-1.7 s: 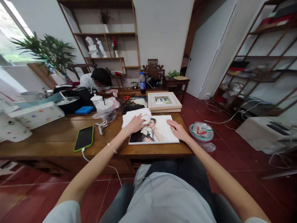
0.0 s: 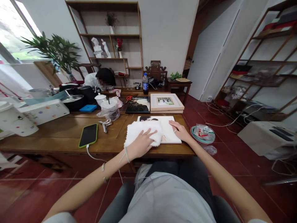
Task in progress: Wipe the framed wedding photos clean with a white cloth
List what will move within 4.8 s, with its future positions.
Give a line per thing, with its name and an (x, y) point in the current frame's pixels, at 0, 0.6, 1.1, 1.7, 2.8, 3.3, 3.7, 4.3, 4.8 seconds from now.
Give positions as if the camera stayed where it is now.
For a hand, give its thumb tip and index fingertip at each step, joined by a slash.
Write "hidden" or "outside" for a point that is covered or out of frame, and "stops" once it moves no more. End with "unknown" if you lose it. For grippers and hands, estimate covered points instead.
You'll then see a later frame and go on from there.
white cloth: (143, 133) (150, 122) (153, 138) (154, 122) (162, 118) (147, 132) (150, 131) (151, 128) (151, 132)
left hand: (151, 144)/(157, 143) (159, 131)/(161, 129) (162, 153)/(164, 149) (167, 130)/(167, 128) (172, 123)/(173, 124) (155, 142)/(157, 141) (159, 140)/(162, 138) (160, 138)/(162, 137) (158, 143)/(162, 141)

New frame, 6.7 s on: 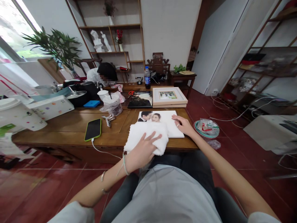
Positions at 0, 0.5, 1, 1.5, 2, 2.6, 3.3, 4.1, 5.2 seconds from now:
white cloth: (146, 137) (144, 114) (143, 132) (141, 121) (141, 116) (138, 123) (140, 130) (146, 113) (153, 112)
left hand: (152, 150)/(162, 146) (153, 120)/(155, 118) (148, 146)/(153, 145) (149, 129)/(152, 127) (149, 124)/(151, 122) (145, 131)/(147, 132) (144, 141)/(150, 142) (153, 119)/(156, 118) (160, 120)/(162, 118)

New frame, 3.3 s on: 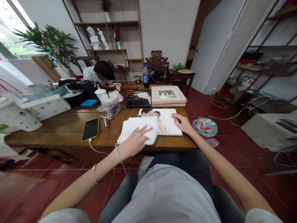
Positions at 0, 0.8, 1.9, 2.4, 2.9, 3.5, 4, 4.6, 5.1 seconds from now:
white cloth: (139, 130) (145, 112) (152, 112) (154, 131) (156, 115) (165, 132) (163, 111) (157, 119) (160, 120)
left hand: (143, 141)/(150, 141) (152, 119)/(155, 117) (160, 119)/(161, 117) (162, 145)/(166, 143) (168, 122)/(169, 119) (177, 142)/(178, 139) (174, 114)/(173, 114) (167, 127)/(169, 124) (170, 128)/(172, 124)

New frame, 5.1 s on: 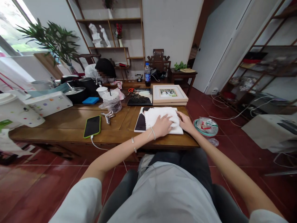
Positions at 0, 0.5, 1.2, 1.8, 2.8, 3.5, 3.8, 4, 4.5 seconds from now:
white cloth: (161, 119) (163, 119) (156, 112) (159, 131) (149, 127) (142, 111) (140, 128) (141, 129) (144, 108)
left hand: (171, 126)/(173, 123) (172, 129)/(174, 126) (165, 119)/(168, 117) (166, 145)/(169, 142) (156, 139)/(161, 137) (150, 118)/(151, 117) (145, 142)/(149, 141) (146, 143)/(149, 143) (150, 115)/(150, 115)

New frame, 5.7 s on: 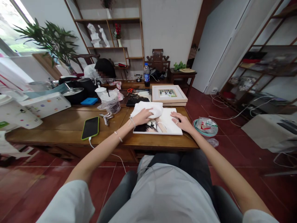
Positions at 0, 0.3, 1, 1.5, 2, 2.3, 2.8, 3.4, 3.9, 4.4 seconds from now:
white cloth: (147, 111) (148, 128) (154, 112) (158, 133) (147, 112) (147, 112) (147, 112) (158, 126) (160, 124) (160, 123)
left hand: (150, 118)/(154, 119) (148, 140)/(156, 141) (167, 120)/(165, 118) (169, 150)/(166, 146) (159, 117)/(159, 118) (159, 117)/(158, 117) (160, 118)/(159, 117) (170, 137)/(169, 136) (175, 133)/(172, 130) (174, 133)/(171, 131)

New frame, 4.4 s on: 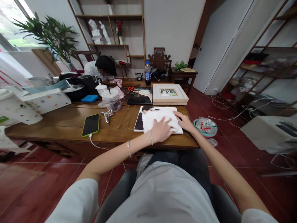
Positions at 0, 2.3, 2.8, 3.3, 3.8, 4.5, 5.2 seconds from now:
white cloth: (160, 121) (144, 107) (139, 123) (138, 125) (140, 107) (148, 129) (153, 113)
left hand: (174, 132)/(171, 130) (152, 113)/(154, 111) (143, 134)/(148, 135) (142, 137)/(147, 137) (149, 113)/(148, 112) (154, 141)/(157, 141) (161, 121)/(162, 119)

